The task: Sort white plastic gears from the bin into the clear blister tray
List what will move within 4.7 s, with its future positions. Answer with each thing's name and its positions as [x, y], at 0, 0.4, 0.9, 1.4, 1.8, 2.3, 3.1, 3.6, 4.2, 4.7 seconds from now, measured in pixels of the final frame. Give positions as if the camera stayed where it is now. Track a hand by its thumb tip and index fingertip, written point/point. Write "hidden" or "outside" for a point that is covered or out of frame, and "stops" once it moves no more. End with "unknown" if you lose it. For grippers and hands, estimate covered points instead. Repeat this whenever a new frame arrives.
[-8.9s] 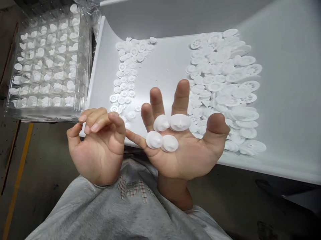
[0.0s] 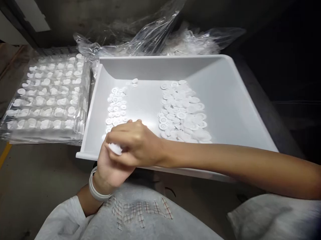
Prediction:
handful of white plastic gears: [115, 148] [128, 150] [133, 144] [133, 144] [132, 145] [132, 146] [129, 145] [135, 148] [138, 151] [131, 145]
single white spoked gear: hidden hidden [132, 127] [140, 122] [138, 123] [139, 122] [134, 121] [143, 125] [147, 126] hidden
right hand: [108, 144]/[116, 150] [118, 155]/[113, 137] [140, 137]/[133, 126] [156, 127]/[144, 126] [151, 131]/[144, 127] [150, 137]/[141, 134] [157, 138]/[146, 131] [145, 124]/[143, 121] [145, 125]/[142, 125] unknown

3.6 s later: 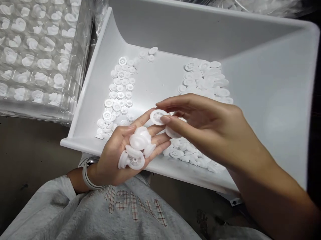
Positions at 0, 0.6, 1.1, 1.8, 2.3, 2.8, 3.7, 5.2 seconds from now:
handful of white plastic gears: [138, 145] [141, 151] [133, 140] [133, 140] [136, 142] [130, 139] [133, 136] [133, 132]
single white spoked gear: [159, 117] [169, 123] hidden hidden [249, 115] stops
left hand: [140, 120]/[161, 106] [144, 125]/[163, 110] [131, 121]/[143, 105] [131, 121]/[144, 104] [137, 121]/[152, 107] [130, 117]/[149, 104] [128, 117]/[145, 103] [116, 112]/[142, 99]
right hand: [162, 116]/[159, 110] [163, 118]/[157, 117] unknown

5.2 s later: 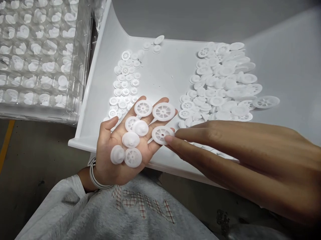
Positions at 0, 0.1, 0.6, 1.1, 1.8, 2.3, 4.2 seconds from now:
handful of white plastic gears: [140, 131] [140, 131] [140, 132] [145, 140] [144, 138] [145, 137] [148, 140]
left hand: [120, 111]/[148, 94] [120, 111]/[148, 93] [121, 112]/[146, 93] [138, 122]/[162, 101] [138, 122]/[160, 100] [140, 121]/[161, 100] [142, 128]/[151, 101]

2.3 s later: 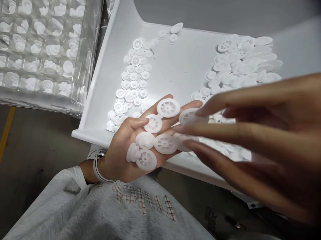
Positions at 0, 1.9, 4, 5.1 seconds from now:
left hand: [154, 114]/[179, 92] [157, 122]/[165, 93] [154, 114]/[177, 99] [144, 107]/[168, 92]
right hand: [178, 138]/[170, 132] [180, 163]/[165, 133] [179, 167]/[173, 167] [193, 173]/[176, 161]

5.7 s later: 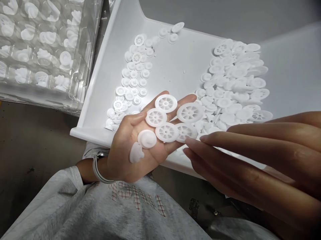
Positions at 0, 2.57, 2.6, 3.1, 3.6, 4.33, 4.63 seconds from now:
handful of white plastic gears: [162, 125] [171, 122] [171, 122] [167, 120] [165, 120] [168, 121] [168, 123]
left hand: [150, 107]/[171, 88] [168, 124]/[171, 82] [168, 126]/[173, 82] [163, 136]/[174, 76] [154, 110]/[170, 76] [150, 106]/[171, 81] [148, 105]/[173, 81]
right hand: [188, 157]/[193, 156] [186, 175]/[171, 174] [188, 176]/[171, 174] [212, 182]/[172, 165] [186, 170]/[168, 155] [186, 168]/[170, 151] [196, 172]/[191, 149]

